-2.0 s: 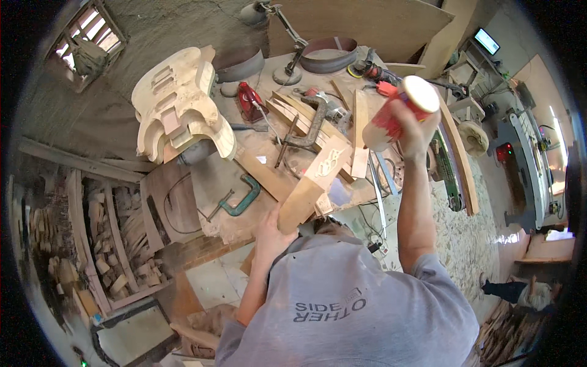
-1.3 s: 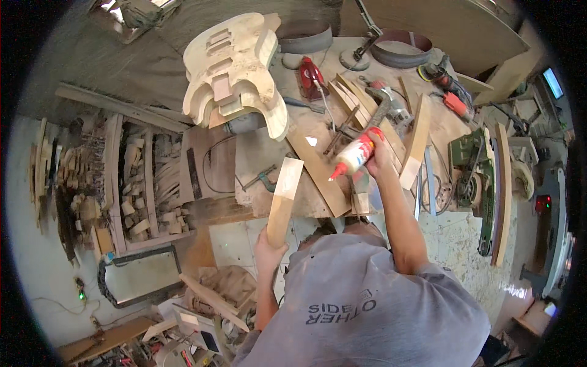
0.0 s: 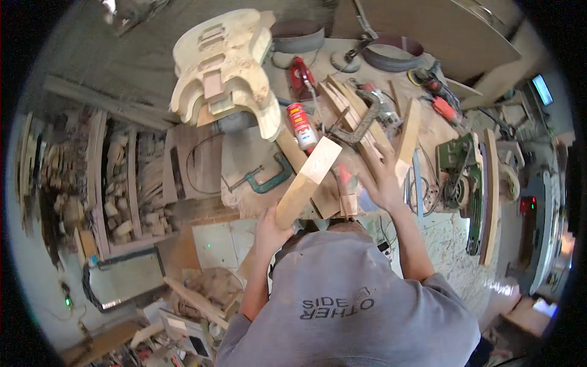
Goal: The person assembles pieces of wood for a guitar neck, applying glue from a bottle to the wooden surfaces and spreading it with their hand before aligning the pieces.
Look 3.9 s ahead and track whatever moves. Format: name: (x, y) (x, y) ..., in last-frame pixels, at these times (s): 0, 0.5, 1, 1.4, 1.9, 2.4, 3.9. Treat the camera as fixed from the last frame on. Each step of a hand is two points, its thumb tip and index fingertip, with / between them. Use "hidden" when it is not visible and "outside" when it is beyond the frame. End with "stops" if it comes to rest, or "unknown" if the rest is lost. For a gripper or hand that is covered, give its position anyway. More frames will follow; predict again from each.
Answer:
long wooden neck blank with angled end: (288, 211) (300, 207) (295, 210) (297, 211) (301, 214) stops
left hand: (291, 227)/(278, 204) (299, 223)/(292, 193) (295, 227)/(285, 199) (298, 229)/(285, 200) (302, 232)/(290, 203) stops
right hand: (360, 173)/(366, 146) (341, 194)/(342, 164) (336, 210)/(331, 179) (320, 199)/(320, 168) (319, 205)/(320, 172) (354, 187)/(357, 155) (367, 187)/(374, 151)

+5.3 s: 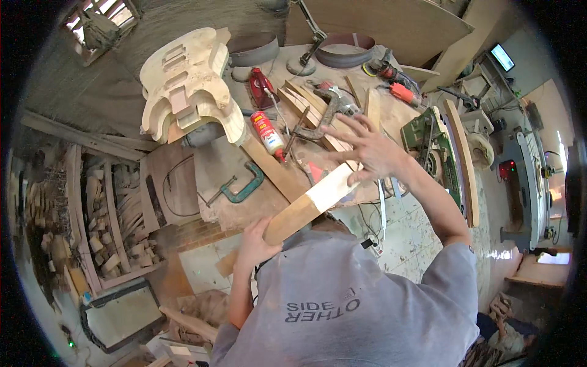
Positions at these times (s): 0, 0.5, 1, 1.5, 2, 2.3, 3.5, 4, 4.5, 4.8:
long wooden neck blank with angled end: (283, 226) (283, 222) (288, 214) (292, 214) (287, 217) (285, 217) (279, 218) (277, 226) (280, 231) (284, 231)
left hand: (281, 242)/(273, 215) (279, 240)/(271, 212) (287, 232)/(274, 205) (291, 232)/(277, 205) (286, 235)/(274, 209) (285, 234)/(272, 207) (283, 238)/(272, 214) (279, 248)/(271, 218) (280, 254)/(277, 225) (283, 254)/(280, 227)
right hand: (349, 192)/(328, 159) (353, 179)/(339, 141) (305, 193)/(316, 155) (310, 185)/(324, 151) (342, 157)/(344, 123) (314, 209)/(309, 172) (318, 188)/(322, 151) (352, 190)/(333, 148) (367, 182)/(331, 152) (369, 189)/(335, 155)

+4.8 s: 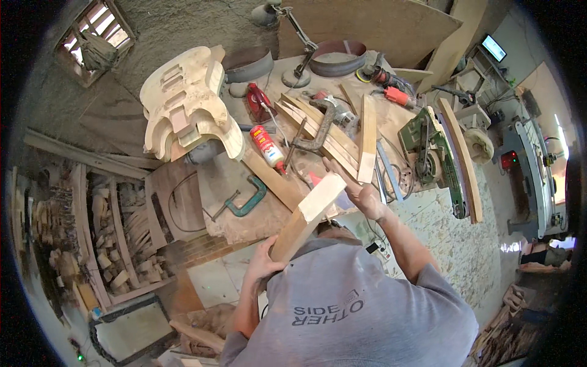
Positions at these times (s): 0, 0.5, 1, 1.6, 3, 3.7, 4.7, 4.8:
long wooden neck blank with angled end: (288, 241) (286, 238) (285, 227) (279, 218) (284, 186) hidden (338, 154) (338, 159)
short wooden headstock piece with angled end: (369, 137) (369, 137) (369, 137) (369, 137) (369, 137) (367, 130) (401, 142) (405, 131)
left hand: (289, 264)/(284, 237) (286, 259)/(277, 235) (286, 248)/(277, 223) (284, 237)/(272, 215) (292, 216)/(275, 196) (318, 154)/(313, 149) (347, 147)/(347, 144) (348, 148)/(350, 147)
right hand: (365, 194)/(332, 163) (361, 207)/(352, 172) (337, 199)/(334, 164) (322, 208)/(317, 179) (369, 181)/(367, 178) (350, 148)/(375, 139) (382, 171)/(412, 160) (387, 167)/(413, 158)

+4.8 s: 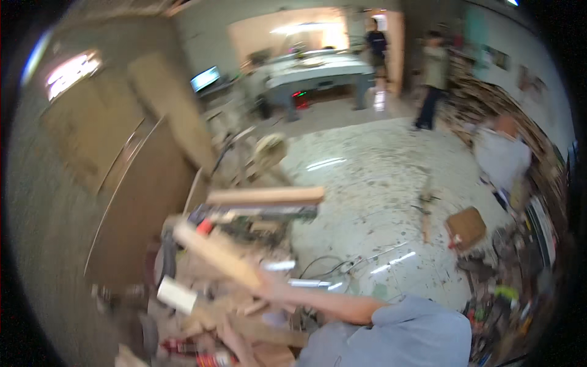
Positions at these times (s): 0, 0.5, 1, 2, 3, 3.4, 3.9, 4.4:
long wooden neck blank with angled end: (234, 324) (236, 316) (246, 318) (240, 312) (245, 315) (244, 314) (244, 321) (235, 323)
short wooden headstock piece with angled end: (225, 260) (147, 235) (143, 237) (147, 232) (159, 246) (156, 246) (154, 254) (144, 270)
left hand: (225, 315)/(227, 308) (224, 306)/(221, 302) (233, 305)/(224, 301) (190, 279)/(195, 275) (190, 284)/(200, 279) (185, 276)/(195, 273) (183, 284)/(194, 283) (175, 290)/(182, 286)
right hand: (250, 289)/(250, 258) (168, 276)/(165, 222) (150, 264)/(150, 222) (153, 260)/(154, 215) (163, 266)/(165, 253) (162, 264)/(171, 232) (171, 259)/(174, 239) (284, 195)/(285, 178)

